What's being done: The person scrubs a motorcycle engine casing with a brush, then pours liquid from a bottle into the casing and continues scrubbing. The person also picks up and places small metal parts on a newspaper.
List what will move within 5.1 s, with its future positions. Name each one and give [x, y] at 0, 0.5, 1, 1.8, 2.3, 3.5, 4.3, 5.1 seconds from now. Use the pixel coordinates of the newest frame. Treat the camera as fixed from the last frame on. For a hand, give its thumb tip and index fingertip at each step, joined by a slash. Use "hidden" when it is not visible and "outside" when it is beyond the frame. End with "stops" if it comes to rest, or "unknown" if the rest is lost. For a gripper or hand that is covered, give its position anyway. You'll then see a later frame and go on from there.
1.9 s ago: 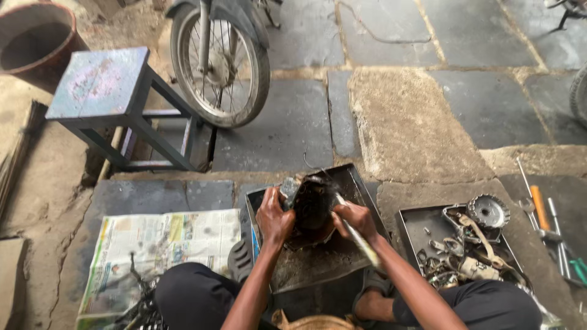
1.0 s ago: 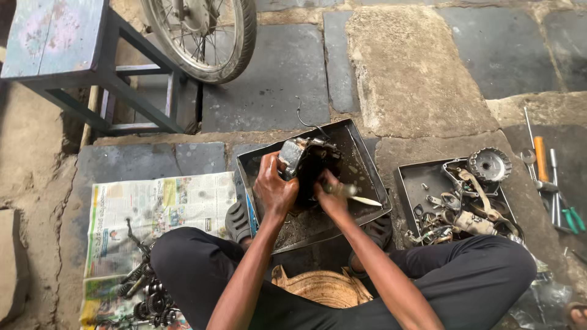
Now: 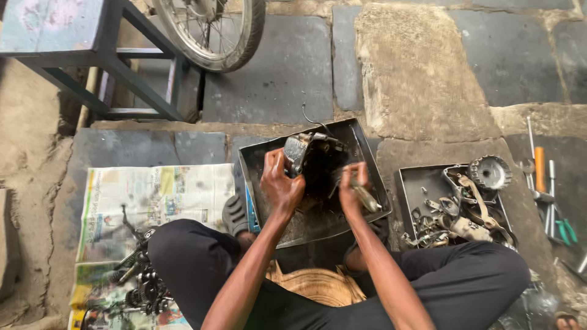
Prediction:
motorcycle engine casing: [316, 167] [312, 168] [312, 166] [308, 168] [303, 164] [303, 161] [322, 152] [307, 156]
paintbrush with worn yellowish handle: [360, 192] [344, 197] [353, 188] [345, 187] [328, 190] [319, 186] [365, 187] [360, 188]
left hand: [291, 175]/[286, 156] [294, 175]/[285, 163] [292, 175]/[283, 163] [291, 177]/[281, 160] [281, 175]/[272, 159] [279, 170]/[270, 155] [291, 170]/[287, 171] [274, 164]/[270, 150]
right hand: [348, 169]/[349, 170] [324, 170]/[329, 162] [333, 168]/[334, 169] [316, 176]/[319, 180] [312, 172]/[313, 172] [311, 169]/[314, 164] [347, 166]/[349, 163] [345, 167]/[356, 158]

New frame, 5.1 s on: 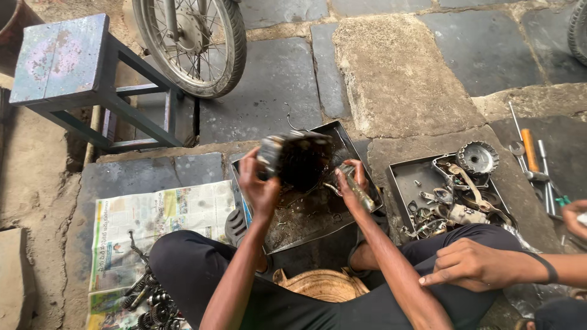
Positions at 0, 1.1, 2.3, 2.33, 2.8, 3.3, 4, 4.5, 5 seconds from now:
motorcycle engine casing: [299, 162] [294, 166] [269, 161] [269, 160] [265, 163] [266, 164] [270, 164] [273, 162] [278, 165]
paintbrush with worn yellowish handle: [354, 188] [338, 181] [326, 192] stops
left hand: [270, 173]/[265, 161] [267, 173]/[257, 170] [243, 172]/[229, 170] [243, 172]/[228, 169] [238, 177]/[222, 174] [239, 176]/[224, 174] [247, 178]/[233, 172] [249, 177]/[234, 170] [250, 175]/[238, 170]
right hand: [337, 169]/[346, 161] [323, 172]/[331, 159] [485, 238]/[484, 223] [478, 240]/[479, 223] [498, 243]/[503, 230] [561, 251]/[558, 240] [308, 174]/[313, 171] [300, 166]/[304, 163] [298, 167]/[300, 165]

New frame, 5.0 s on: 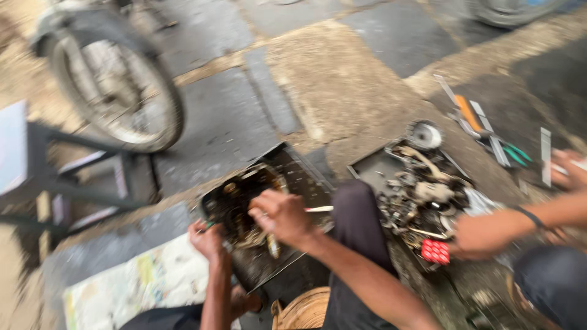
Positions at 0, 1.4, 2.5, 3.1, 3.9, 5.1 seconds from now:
motorcycle engine casing: [243, 206] [254, 199] [264, 198] stops
paintbrush with worn yellowish handle: [272, 243] [309, 179] [295, 198] [295, 200] [295, 192] [291, 201]
left hand: [218, 224]/[204, 223] [227, 215]/[217, 217] [241, 212]/[232, 197] [235, 214]/[220, 200] [241, 209]/[227, 193] [247, 208]/[229, 193]
right hand: [253, 208]/[255, 205] [305, 177]/[299, 167] [279, 208]/[276, 199] [278, 205]/[278, 198] [282, 198]/[281, 188] [273, 197]/[272, 188]

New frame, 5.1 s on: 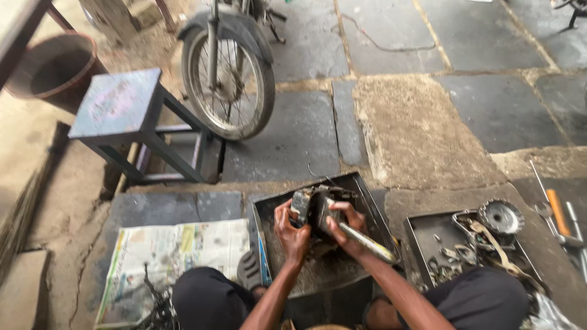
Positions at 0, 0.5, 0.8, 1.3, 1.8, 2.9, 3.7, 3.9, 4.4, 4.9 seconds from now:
paintbrush with worn yellowish handle: [353, 234] [341, 243] [336, 250] [339, 251] [338, 249] [350, 226] [355, 238] [360, 237] [358, 255] [364, 232]
left hand: [305, 222]/[294, 202] [300, 221]/[292, 214] [304, 222]/[293, 206] [302, 228]/[295, 207] [300, 229]/[290, 225] [299, 231]/[289, 209] [304, 233]/[295, 212] [302, 233]/[295, 216] [300, 228]/[292, 208] [304, 221]/[296, 205]
right hand: [331, 222]/[332, 213] [324, 231]/[322, 221] [323, 230]/[326, 216] [328, 229]/[329, 219] [322, 224]/[325, 216] [325, 229]/[327, 222] [332, 242]/[334, 232] [333, 244]/[335, 234] [334, 247]/[336, 236] [345, 208]/[346, 199]

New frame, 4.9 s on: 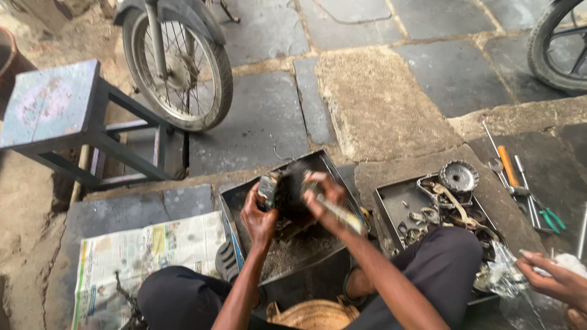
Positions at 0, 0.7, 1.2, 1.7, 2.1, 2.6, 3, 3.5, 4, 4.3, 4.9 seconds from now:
paintbrush with worn yellowish handle: [330, 206] [322, 217] [318, 225] [317, 210] [347, 200] [340, 211] [336, 218] [346, 208] [340, 232] [336, 235] [352, 217]
left hand: [272, 204]/[262, 189] [267, 213]/[259, 186] [281, 205]/[269, 186] [271, 203]/[262, 200] [262, 212]/[254, 209] [270, 211]/[262, 209] [266, 212]/[258, 209] [262, 208]/[250, 207] [263, 211]/[255, 207] [259, 211]/[249, 209] [257, 212]/[247, 200]
right hand: [310, 185]/[311, 177] [299, 204]/[301, 192] [300, 207]/[299, 197] [302, 198]/[301, 187] [329, 190]/[330, 181] [324, 207]/[324, 197] [317, 214]/[319, 202] [333, 203]/[334, 190] [324, 214]/[325, 205] [327, 219]/[328, 208] [331, 210]/[337, 197]

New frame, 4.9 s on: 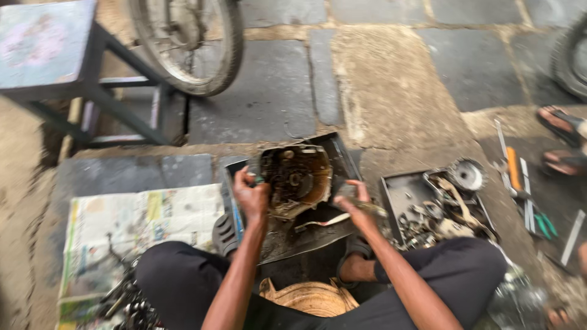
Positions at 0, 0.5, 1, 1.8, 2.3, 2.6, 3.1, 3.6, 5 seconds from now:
motorcycle engine casing: [293, 180] [278, 185] [275, 189] [290, 184] [290, 180] [296, 179] [295, 182] [290, 182] [287, 181]
paintbrush with worn yellowish handle: [358, 204] [323, 225] stops
small flat metal blade: hidden hidden hidden [397, 176] [330, 189] [274, 176] [283, 183] [348, 144] [452, 170]
left hand: [262, 189]/[253, 175] [248, 197]/[236, 191] [245, 201]/[232, 193] [259, 190]/[247, 171] [263, 195]/[244, 182] [275, 199]/[254, 191] [255, 182]/[248, 188] [256, 188]/[250, 190] [246, 180]/[243, 187]
right hand: [338, 195]/[344, 181] [402, 175]/[397, 170] [400, 185]/[393, 177] [395, 181]/[399, 181] [331, 183]/[328, 172] [277, 178]/[272, 168] [284, 185]/[281, 175] [350, 153]/[359, 134] [452, 184]/[520, 177]

